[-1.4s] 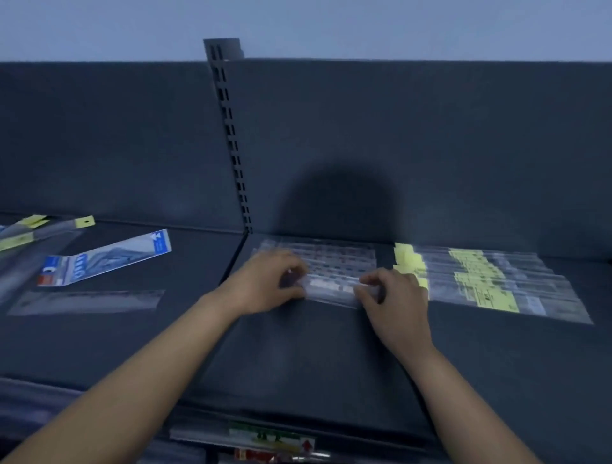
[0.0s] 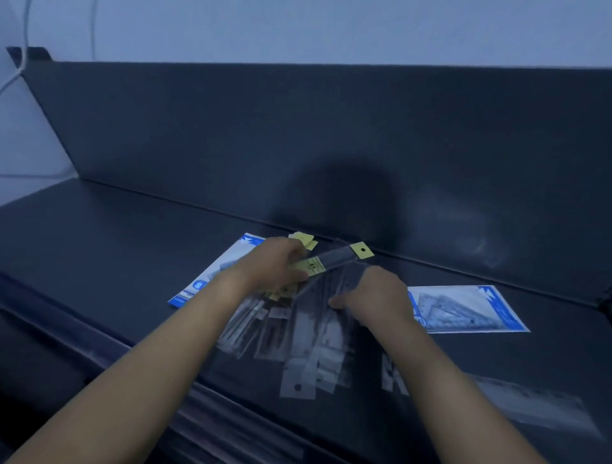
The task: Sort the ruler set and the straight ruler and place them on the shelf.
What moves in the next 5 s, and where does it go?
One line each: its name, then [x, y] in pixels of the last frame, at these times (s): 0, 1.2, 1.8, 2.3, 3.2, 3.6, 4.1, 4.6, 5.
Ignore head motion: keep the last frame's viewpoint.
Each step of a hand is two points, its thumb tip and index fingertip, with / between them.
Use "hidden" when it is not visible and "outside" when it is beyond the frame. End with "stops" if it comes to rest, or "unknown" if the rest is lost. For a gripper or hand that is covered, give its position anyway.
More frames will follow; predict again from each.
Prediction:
yellow-label straight ruler: [311, 266] outside outside outside outside outside hidden hidden hidden
clear straight ruler: [337, 320] outside outside outside outside outside hidden hidden hidden
left hand: [305, 275]/[302, 258] outside outside outside outside outside outside [328, 356]/[297, 315] [266, 275]/[252, 273]
right hand: [328, 299]/[357, 294] outside outside outside outside outside outside [401, 384]/[389, 349] [326, 293]/[340, 282]

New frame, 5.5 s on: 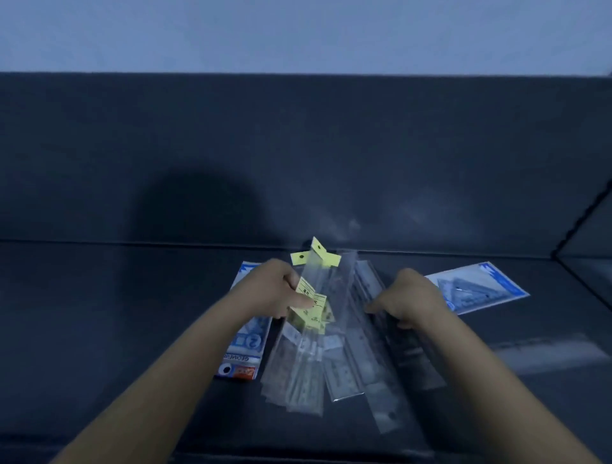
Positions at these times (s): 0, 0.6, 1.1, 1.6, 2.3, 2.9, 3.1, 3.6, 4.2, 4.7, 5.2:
yellow-label straight ruler: [304, 311] [342, 275] [571, 287] outside outside outside outside hidden hidden hidden hidden
clear straight ruler: [397, 330] [421, 315] outside outside outside outside outside outside hidden hidden hidden
left hand: [312, 305]/[293, 297] [349, 263]/[345, 258] outside outside outside outside outside outside [428, 334]/[385, 312] [294, 305]/[275, 297] [291, 312]/[281, 298]
right hand: [365, 310]/[389, 303] [404, 302]/[415, 313] outside outside outside outside outside outside [498, 346]/[478, 315] [332, 319]/[329, 307] [291, 299]/[321, 285]

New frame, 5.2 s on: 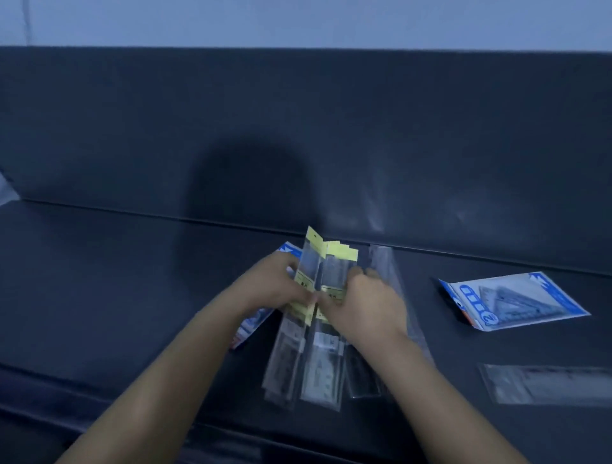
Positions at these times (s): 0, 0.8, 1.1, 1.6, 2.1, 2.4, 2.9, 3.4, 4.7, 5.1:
yellow-label straight ruler: [296, 311] [358, 269] [517, 313] outside outside outside hidden hidden hidden hidden
yellow-label straight ruler: [329, 323] [403, 326] [583, 428] hidden hidden outside outside outside hidden hidden
left hand: [314, 300]/[306, 285] [355, 245]/[362, 245] [510, 291]/[494, 250] outside outside outside outside outside [416, 363]/[376, 343] [385, 289]/[368, 282]
right hand: [315, 288]/[347, 277] [399, 292]/[396, 290] [562, 380]/[555, 363] outside outside outside outside outside [465, 380]/[437, 343] [397, 293]/[399, 287]

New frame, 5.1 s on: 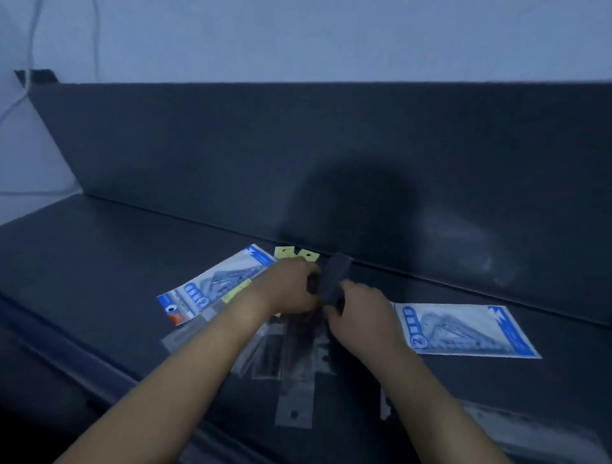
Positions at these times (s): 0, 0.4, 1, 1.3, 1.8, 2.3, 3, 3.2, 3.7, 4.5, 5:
clear straight ruler: [323, 289] [330, 275] [316, 260] [370, 253] outside outside hidden hidden hidden hidden hidden
clear straight ruler: hidden [337, 325] [350, 327] [427, 329] outside outside outside outside hidden hidden hidden
clear straight ruler: [516, 432] [516, 432] [516, 432] [516, 432] [516, 432] [516, 432] [516, 432] [516, 432] [516, 432] [363, 353] [360, 335]
clear straight ruler: [298, 359] [298, 359] [298, 359] [298, 359] [298, 359] [298, 359] [298, 359] [298, 359] [298, 359] [298, 359] [282, 316]
left hand: [325, 298]/[315, 290] [317, 291]/[315, 285] [323, 262]/[324, 256] [375, 248]/[385, 243] outside outside outside outside outside/[594, 401] [294, 338]/[279, 323] [291, 325]/[282, 321]
right hand: [329, 302]/[338, 297] [334, 302]/[352, 295] [336, 296]/[335, 302] [413, 298]/[408, 295] outside outside outside outside outside [375, 373]/[375, 355] [374, 343]/[370, 331]

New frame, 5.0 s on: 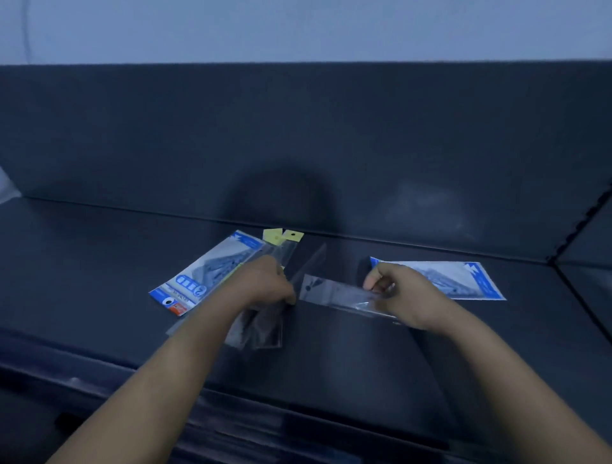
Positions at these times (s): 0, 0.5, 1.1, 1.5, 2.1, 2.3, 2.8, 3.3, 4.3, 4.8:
clear straight ruler: [356, 299] [493, 331] outside outside hidden hidden hidden hidden hidden hidden
clear straight ruler: [285, 292] [441, 256] outside outside outside outside outside hidden hidden hidden
yellow-label straight ruler: [233, 282] [233, 282] [233, 282] [233, 282] [233, 282] [233, 282] [233, 282] [233, 282] [234, 273] [216, 281]
yellow-label straight ruler: hidden hidden hidden hidden hidden hidden hidden hidden [276, 293] [259, 261]
left hand: [293, 300]/[283, 298] [442, 266]/[440, 255] outside outside outside outside outside [481, 351]/[424, 307] [244, 277]/[232, 252] [226, 276]/[227, 237]
right hand: [372, 303]/[367, 292] [517, 332]/[510, 325] outside outside outside outside outside [541, 362]/[515, 321] [260, 282]/[293, 262] [240, 266]/[258, 266]

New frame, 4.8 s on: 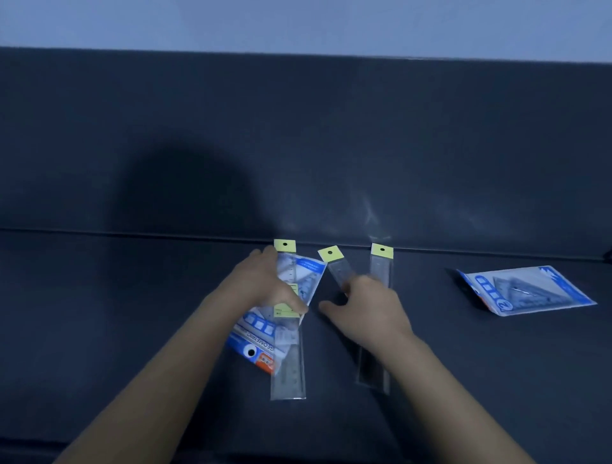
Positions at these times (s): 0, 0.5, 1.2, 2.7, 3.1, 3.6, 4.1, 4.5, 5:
yellow-label straight ruler: [287, 318] [288, 303] [297, 285] outside outside outside outside outside outside
blue ruler set pack: [273, 316] [292, 329] [323, 315] outside outside outside outside outside outside
yellow-label straight ruler: [352, 292] [368, 312] [392, 344] hidden hidden hidden hidden hidden hidden
left hand: [305, 311]/[284, 262] [307, 312]/[320, 269] [317, 268]/[321, 272] outside outside outside outside outside outside
right hand: [324, 299]/[345, 296] [312, 270]/[337, 269] [362, 297]/[360, 294] outside outside outside outside outside outside

